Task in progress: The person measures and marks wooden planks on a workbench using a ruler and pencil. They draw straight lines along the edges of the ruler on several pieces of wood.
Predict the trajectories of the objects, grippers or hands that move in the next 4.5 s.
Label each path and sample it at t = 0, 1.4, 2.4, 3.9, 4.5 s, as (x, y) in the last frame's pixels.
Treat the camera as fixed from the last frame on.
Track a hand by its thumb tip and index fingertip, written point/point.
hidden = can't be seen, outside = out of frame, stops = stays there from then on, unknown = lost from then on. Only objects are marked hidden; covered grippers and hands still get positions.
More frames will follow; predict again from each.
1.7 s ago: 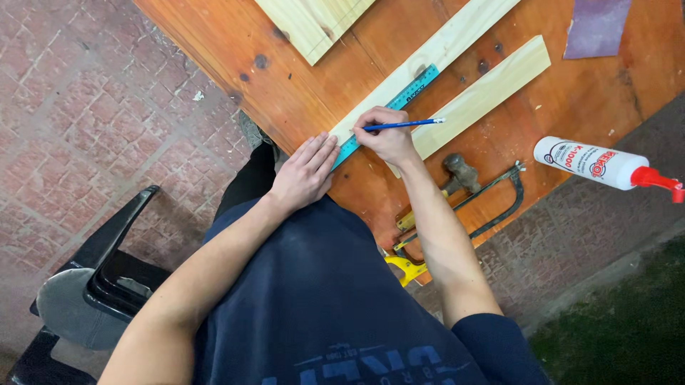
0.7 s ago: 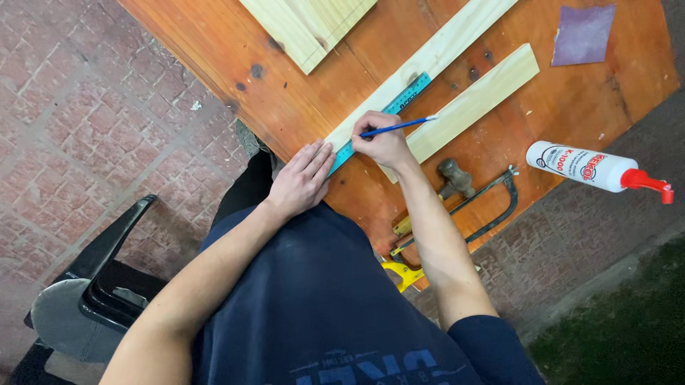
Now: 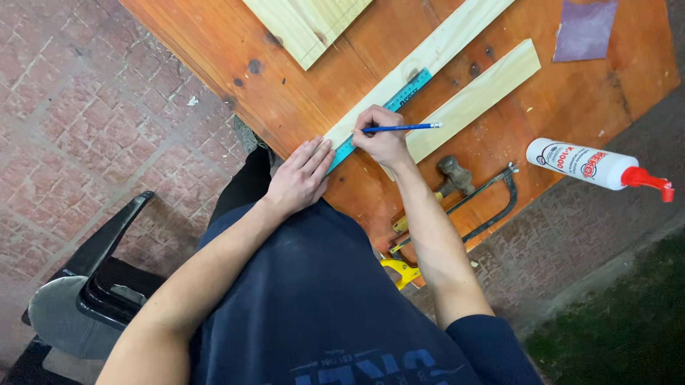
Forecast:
blue pencil: (398, 128) (411, 125) (420, 118) (303, 166) (303, 166)
turquoise plastic ruler: (374, 121) (374, 127) (397, 100) (320, 117) (318, 119)
long pine plank: (463, 26) (463, 26) (440, 27) (386, 56) (380, 64)
left hand: (329, 176)/(333, 152) (330, 175)/(334, 153) (276, 178)/(274, 158) (261, 174)/(239, 145) (262, 167)/(238, 148)
right hand: (352, 128)/(358, 130) (356, 124)/(361, 125) (408, 96)/(424, 105) (281, 154)/(287, 150) (278, 158)/(289, 153)

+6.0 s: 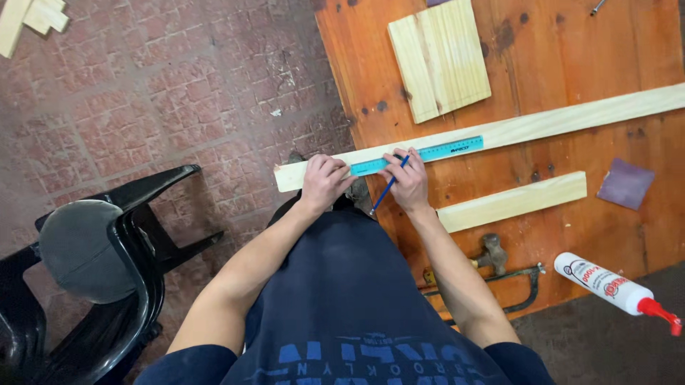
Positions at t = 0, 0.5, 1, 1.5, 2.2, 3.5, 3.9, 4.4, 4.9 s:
blue pencil: (390, 185) (388, 183) (389, 184) (388, 184) (388, 186) (389, 187) (388, 188) (411, 185) (425, 184)
left hand: (356, 174)/(349, 169) (356, 172)/(351, 168) (356, 174)/(352, 169) (356, 172)/(352, 169) (355, 174)/(352, 169) (369, 179)/(373, 171) (373, 185)/(381, 169) stops
right hand: (375, 170)/(384, 170) (375, 169)/(384, 169) (375, 169)/(384, 170) (376, 168)/(383, 170) (376, 169)/(385, 172) (378, 168)/(386, 175) (381, 168)/(386, 174) (396, 165)/(397, 168) (407, 171)/(413, 166)

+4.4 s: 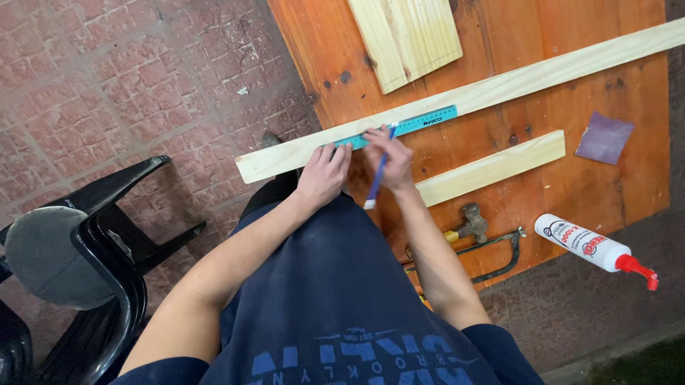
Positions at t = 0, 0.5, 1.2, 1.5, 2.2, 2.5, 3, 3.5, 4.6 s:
blue pencil: (382, 165) (397, 161) (419, 164) (445, 152) (443, 105) (446, 106) (444, 108) stops
right hand: (363, 145)/(365, 147) (378, 149)/(384, 142) (406, 148)/(406, 145) (420, 130)/(422, 128) (407, 117)/(409, 112) (407, 121)/(409, 117) (409, 121)/(409, 122) stops

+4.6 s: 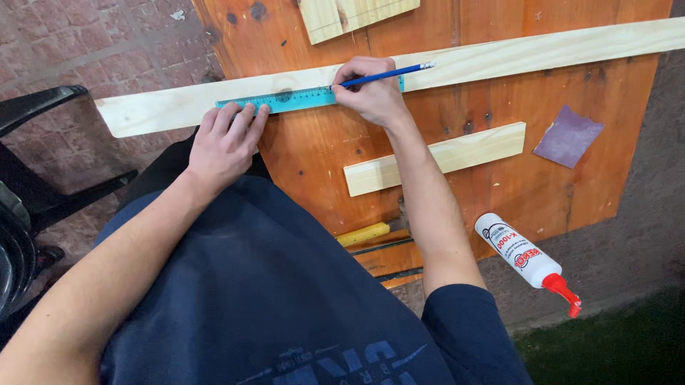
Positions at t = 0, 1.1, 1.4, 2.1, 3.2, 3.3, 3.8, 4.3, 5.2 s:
blue pencil: (381, 76) (382, 77) (381, 77) (381, 76) (381, 78) (382, 78) (381, 77) (381, 77) (335, 98)
right hand: (336, 86)/(335, 88) (337, 87)/(336, 90) (338, 87)/(336, 90) (337, 86)/(337, 88) (337, 86)/(336, 87) (337, 86)/(336, 87) (336, 83)/(336, 85) (338, 84)/(337, 87) (280, 94)/(282, 90)

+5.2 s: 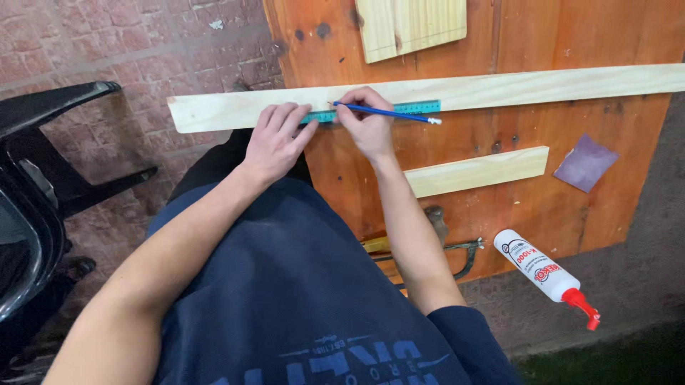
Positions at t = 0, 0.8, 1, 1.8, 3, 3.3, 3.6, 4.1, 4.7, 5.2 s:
blue pencil: (386, 112) (382, 117) (380, 117) (383, 118) (391, 118) (387, 118) (388, 120) (427, 146) (370, 179) (376, 167)
turquoise plastic ruler: (359, 113) (352, 124) (356, 124) (357, 125) (361, 124) (359, 125) (359, 124) (360, 125) (354, 153) (372, 145)
left hand: (304, 124)/(315, 119) (308, 133)/(312, 127) (309, 132)/(313, 127) (307, 135)/(314, 128) (305, 135)/(315, 127) (305, 135)/(315, 127) (304, 135)/(314, 127) (302, 132)/(315, 125) (296, 144)/(300, 141) (253, 128)/(239, 125)
right hand: (337, 105)/(340, 102) (332, 103)/(338, 102) (334, 103)/(338, 103) (337, 103)/(342, 104) (347, 103)/(351, 104) (344, 102)/(348, 102) (345, 102)/(351, 102) (413, 106)/(400, 102) (370, 153)/(367, 151) (382, 144)/(378, 145)

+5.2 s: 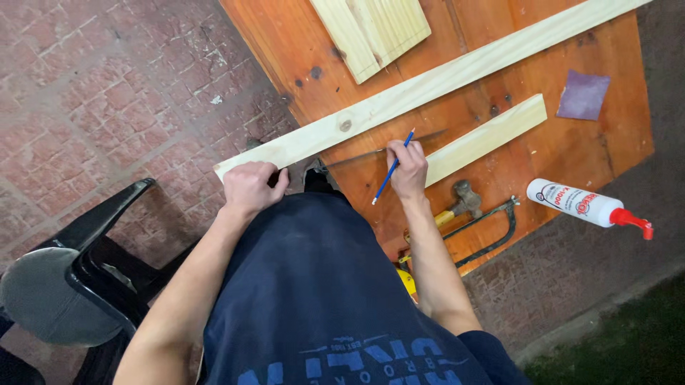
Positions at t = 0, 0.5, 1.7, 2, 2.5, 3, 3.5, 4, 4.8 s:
blue pencil: (393, 167) (392, 165) (397, 165) (397, 164) (375, 158) (362, 154) (357, 158) (369, 183) (359, 169)
long pine plank: (427, 87) (430, 87) (419, 89) (414, 90) (414, 90) (411, 91) (408, 92) (371, 107) (369, 106)
left hand: (284, 171)/(272, 173) (291, 167)/(274, 139) (278, 167)/(261, 140) (263, 169)/(243, 140) (202, 168)/(204, 166) (204, 169)/(206, 169) (198, 172)/(200, 171) (145, 199)/(147, 197) (332, 181)/(332, 186)
right hand: (391, 147)/(388, 148) (392, 151)/(389, 148) (395, 151)/(397, 147) (390, 148)/(396, 147) (360, 141)/(370, 138) (344, 139)/(354, 135) (347, 143)/(349, 138) (354, 174)/(355, 167) (357, 171)/(358, 166)

